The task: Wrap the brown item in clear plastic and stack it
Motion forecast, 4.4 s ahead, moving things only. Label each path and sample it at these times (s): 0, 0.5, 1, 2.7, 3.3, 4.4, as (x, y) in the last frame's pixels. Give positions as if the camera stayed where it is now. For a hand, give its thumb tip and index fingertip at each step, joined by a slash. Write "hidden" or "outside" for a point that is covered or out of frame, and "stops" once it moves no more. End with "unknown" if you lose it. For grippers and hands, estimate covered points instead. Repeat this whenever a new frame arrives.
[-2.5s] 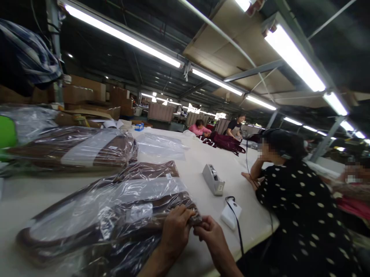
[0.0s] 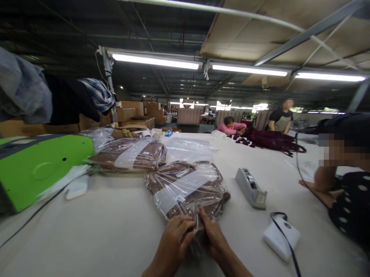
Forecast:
left hand: (192, 234)/(194, 225) (188, 239)/(199, 233) (197, 260)/(202, 245) unknown
right hand: (202, 209)/(193, 215) (199, 240)/(197, 235) (206, 239)/(204, 242) (264, 186)/(267, 185) (265, 200)/(268, 206) (200, 246)/(208, 245)

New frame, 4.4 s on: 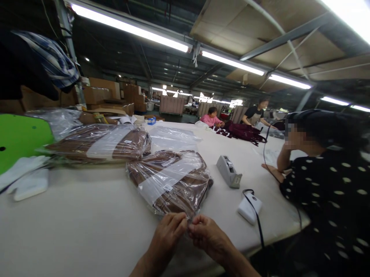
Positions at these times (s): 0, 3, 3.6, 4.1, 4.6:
brown fabric bundle in clear plastic bag: (170, 182) (180, 180) (170, 167) (133, 136) (109, 145)
left hand: (183, 228)/(188, 221) (162, 170)/(164, 166) (149, 186)/(145, 186) (102, 134)/(114, 134) (87, 145)/(81, 139)

